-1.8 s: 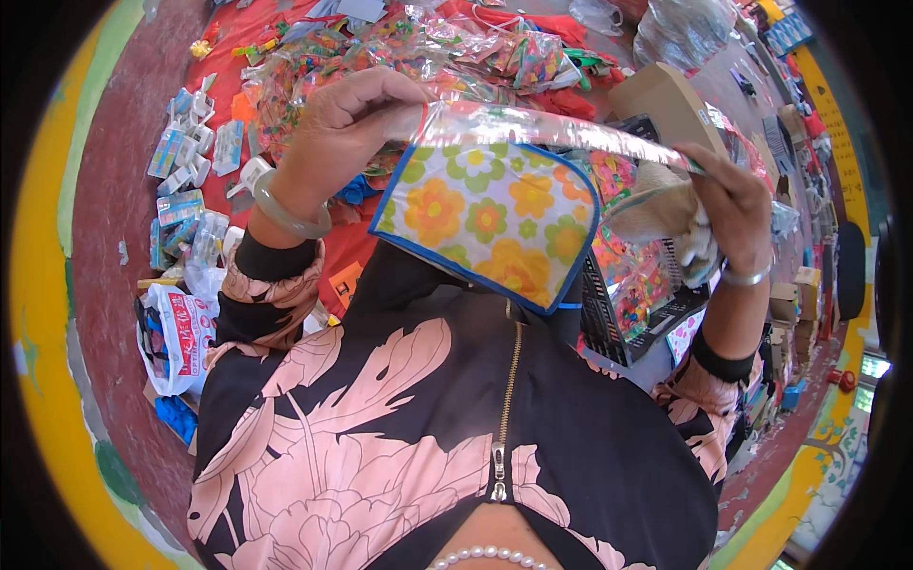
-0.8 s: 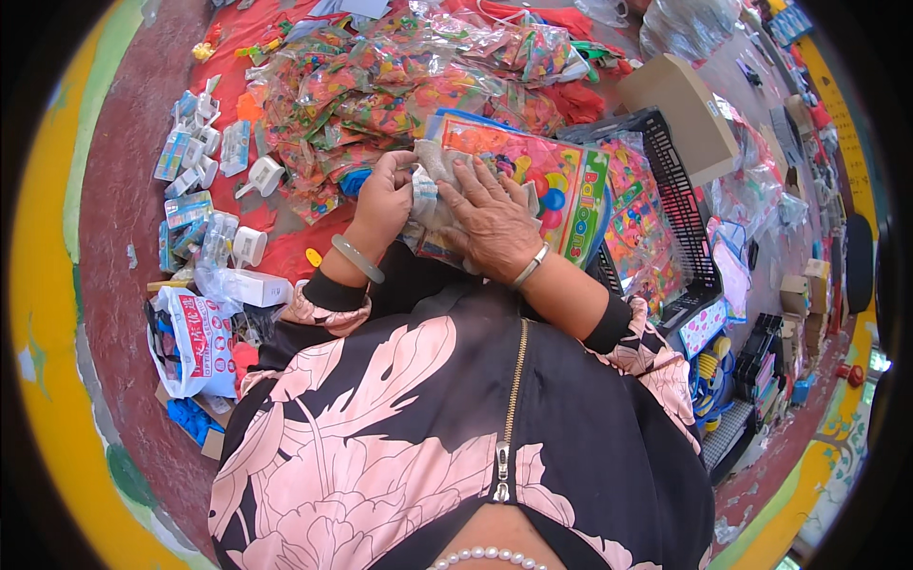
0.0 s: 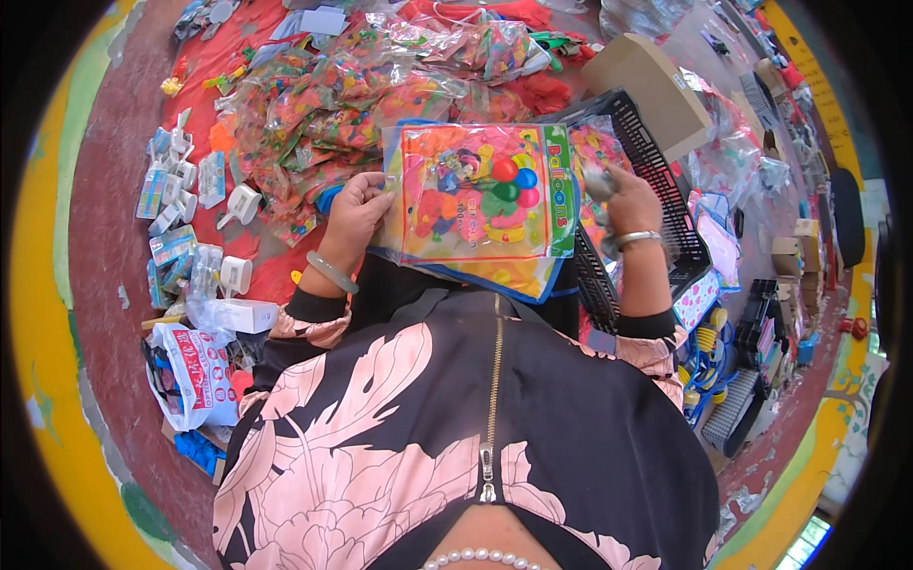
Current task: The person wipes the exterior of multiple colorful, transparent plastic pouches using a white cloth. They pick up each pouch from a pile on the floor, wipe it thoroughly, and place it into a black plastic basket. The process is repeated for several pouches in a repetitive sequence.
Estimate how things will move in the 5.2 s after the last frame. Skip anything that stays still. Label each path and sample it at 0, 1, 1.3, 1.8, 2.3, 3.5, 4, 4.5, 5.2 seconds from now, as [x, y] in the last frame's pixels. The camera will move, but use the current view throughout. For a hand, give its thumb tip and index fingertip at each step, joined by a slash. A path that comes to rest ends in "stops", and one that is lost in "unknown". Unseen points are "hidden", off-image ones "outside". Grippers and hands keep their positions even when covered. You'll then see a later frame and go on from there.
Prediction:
clear plastic pouch of colorful balloons: [479, 192] [608, 147] [669, 209] [663, 224] [630, 241] hidden hidden hidden hidden
clear plastic pouch of colorful balloons: hidden hidden hidden hidden hidden [281, 199] [281, 199] [274, 195] [265, 180]
white cloth with blue stripes: [599, 192] [700, 202] [717, 246] [681, 269] [639, 310] [495, 164] [499, 167] [497, 163] [492, 165]
left hand: [391, 193]/[389, 179] [576, 99]/[590, 80] [452, 162]/[457, 154] [442, 172]/[449, 165] [446, 173]/[453, 165] [309, 219]/[311, 219] [318, 198]/[321, 201] [319, 210]/[324, 209] [214, 175]/[221, 167]
right hand: [618, 187]/[605, 167] [713, 142]/[717, 149] [735, 203]/[735, 204] [702, 259]/[699, 255] [656, 286]/[654, 290] [524, 191]/[515, 178] stops

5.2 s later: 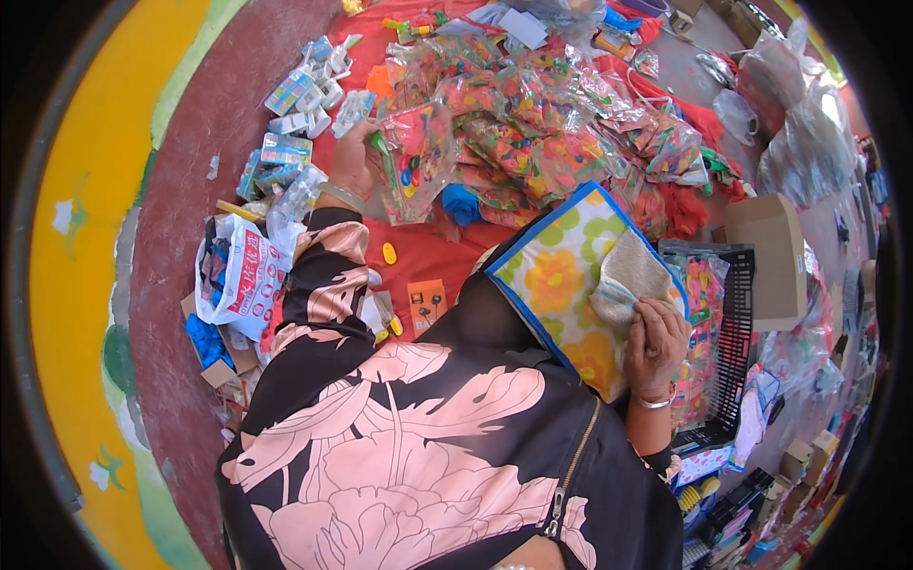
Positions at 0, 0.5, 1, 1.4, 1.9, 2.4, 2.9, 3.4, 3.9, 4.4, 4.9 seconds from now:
clear plastic pouch of colorful balloons: [414, 160] [585, 204] [600, 308] [590, 301] [575, 318] [584, 298] [605, 299] [593, 314] [603, 315] [605, 316] [647, 302]
white cloth with blue stripes: [631, 282] [642, 353] [702, 373] [697, 349] [670, 312] [660, 314] [552, 291] [636, 282] [690, 329] [701, 296] [728, 362]
left hand: [368, 126]/[379, 123] [500, 106]/[520, 107] [572, 226]/[581, 213] [568, 220]/[567, 213] [519, 261]/[520, 257] [569, 223]/[567, 216] [538, 265]/[549, 257] [545, 266]/[538, 272] [546, 262]/[542, 266] [544, 253]/[532, 231] [551, 214]/[568, 209]
right hand: [642, 319]/[642, 304] [665, 337]/[669, 316] [721, 376]/[728, 359] [716, 354]/[721, 337] [688, 328]/[691, 308] [678, 326]/[678, 310] [561, 328]/[559, 294] [621, 292]/[628, 269] [698, 349]/[697, 343] [680, 295]/[673, 269] [751, 311]/[745, 299]

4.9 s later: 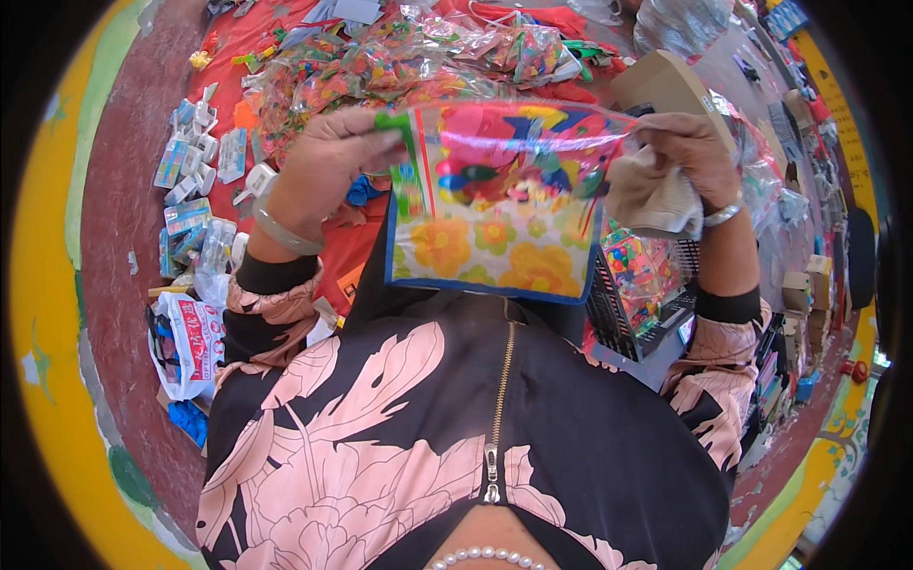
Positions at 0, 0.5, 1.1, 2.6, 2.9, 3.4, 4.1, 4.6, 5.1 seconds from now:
clear plastic pouch of colorful balloons: [506, 160] [513, 208] [520, 201] [556, 200] [598, 175] [671, 182] [627, 158] [612, 181] hidden
white cloth with blue stripes: [653, 197] [614, 285] [426, 189] [587, 296] [640, 283] [738, 275] [661, 188] [630, 263] [489, 174]
left hand: [386, 133]/[402, 123] [410, 233]/[430, 227] [417, 251]/[433, 243] [480, 176]/[493, 163] [523, 97]/[529, 90] [514, 119]/[523, 126] [460, 182]/[468, 176] stops
right hand: [650, 136]/[637, 128] [613, 272]/[596, 262] [450, 232]/[437, 197] [581, 268]/[600, 228] [670, 250]/[665, 237] [745, 217]/[736, 219] [670, 165]/[667, 163] [642, 234]/[637, 228] [549, 195]/[544, 172]

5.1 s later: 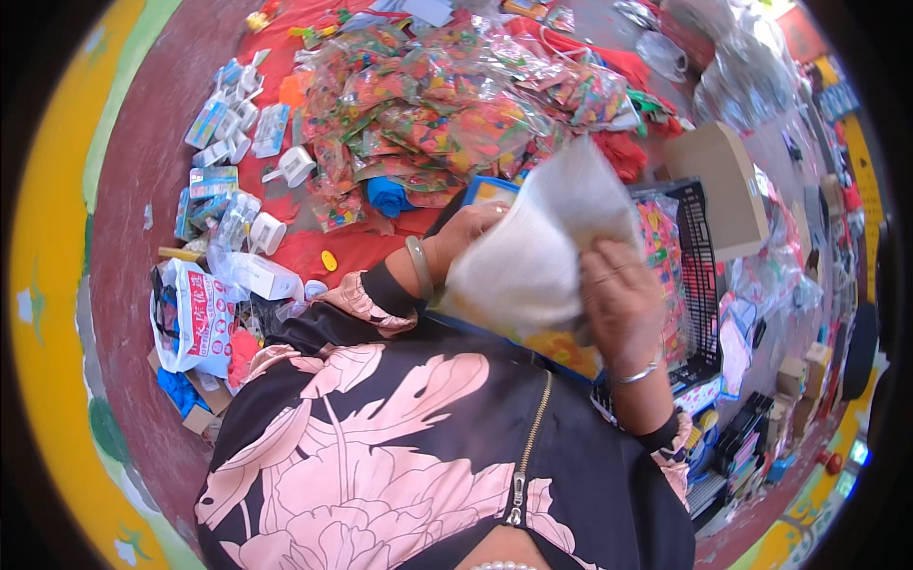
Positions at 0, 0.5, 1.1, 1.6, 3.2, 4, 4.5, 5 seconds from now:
clear plastic pouch of colorful balloons: hidden [475, 129] [497, 131] [488, 118] [543, 260] [533, 267] [543, 268] [575, 246]
white cloth with blue stripes: [542, 245] [545, 258] [564, 258] [551, 255] [480, 241] [617, 267] [662, 312] [687, 334]
left hand: [518, 244]/[524, 239] [462, 165]/[454, 155] [472, 164]/[474, 152] [469, 75]/[464, 73] [466, 195]/[472, 198] [465, 199]/[469, 204] [476, 196]/[474, 200] [459, 156]/[472, 161]
right hand: [594, 280]/[596, 258] [574, 299]/[573, 278] [582, 306]/[581, 288] [577, 302]/[579, 279] [484, 278]/[481, 240] [619, 300]/[631, 276] [659, 252]/[666, 245] [709, 281]/[707, 276]

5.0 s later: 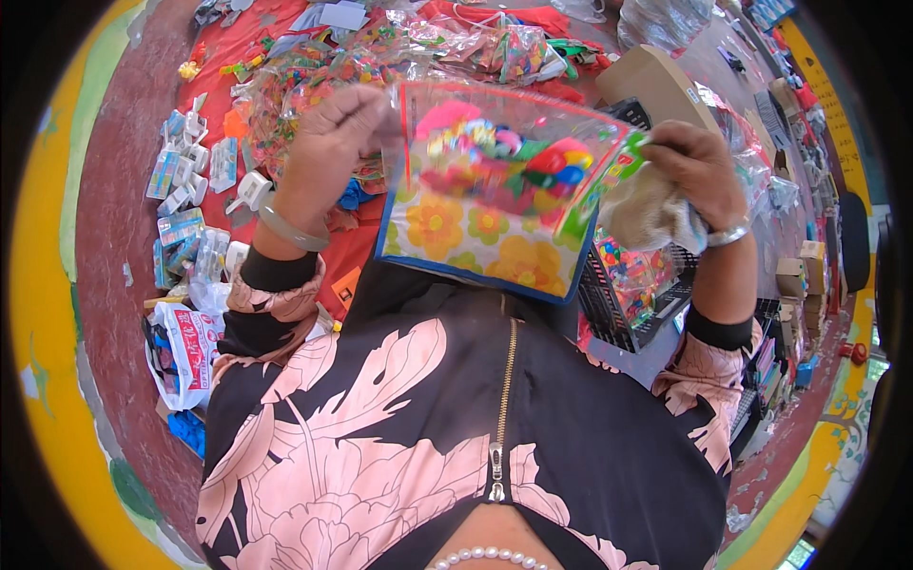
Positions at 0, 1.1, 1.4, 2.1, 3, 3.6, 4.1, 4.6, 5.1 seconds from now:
clear plastic pouch of colorful balloons: [506, 157] [496, 198] [500, 197] [486, 201] [484, 206] [487, 212] [489, 215] [499, 213] [505, 191]
white cloth with blue stripes: [649, 211] [475, 147] [417, 164] [567, 174] [588, 268] [585, 273] [586, 275] [591, 280] [651, 234]
left hand: [375, 103]/[388, 106] [419, 191]/[412, 173] [406, 191]/[412, 167] [408, 196]/[407, 178] [434, 135]/[437, 131] [444, 138]/[455, 137] [451, 141]/[453, 143] [446, 135]/[434, 135] [442, 92]/[454, 86]
right hand: [650, 153]/[647, 151] [487, 195]/[485, 160] [433, 229]/[428, 189] [576, 221]/[588, 197] [573, 214]/[577, 225] [573, 224]/[580, 231] [576, 228]/[576, 227] [590, 231]/[590, 233] [673, 212]/[672, 206]

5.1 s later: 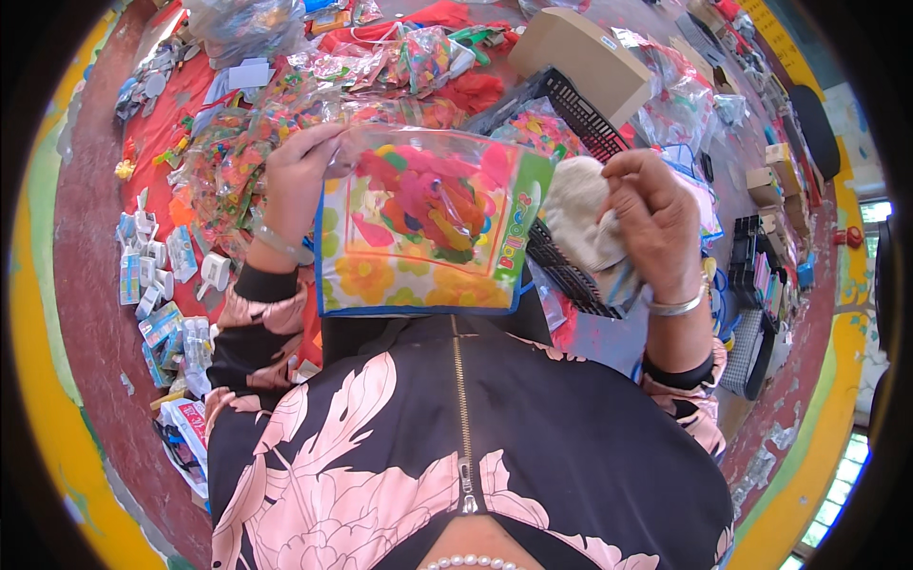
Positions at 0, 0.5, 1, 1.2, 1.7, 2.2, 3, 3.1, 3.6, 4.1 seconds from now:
clear plastic pouch of colorful balloons: [439, 207] [422, 218] [549, 137] [605, 128] [598, 153] [562, 174] hidden hidden hidden hidden
white cloth with blue stripes: [585, 217] [547, 252] [661, 200] [703, 182] [624, 163] [606, 206] [435, 182] [440, 183] [466, 184] [469, 182]
left hand: [335, 139]/[346, 128] [360, 130]/[370, 126] [424, 65]/[433, 69] [456, 79]/[465, 83] [374, 164]/[382, 167] [376, 160]/[383, 163] [218, 203]/[235, 200] [217, 222]/[229, 221] [324, 206]/[311, 204] [320, 184]/[310, 170]
right hand: [603, 186]/[600, 178] [528, 192]/[527, 188] [674, 111]/[664, 109] [700, 101]/[692, 102] [619, 115]/[613, 115] [617, 181]/[621, 186] [467, 235]/[449, 208] [469, 233]/[453, 205] [484, 225]/[472, 203] [481, 223]/[471, 202]

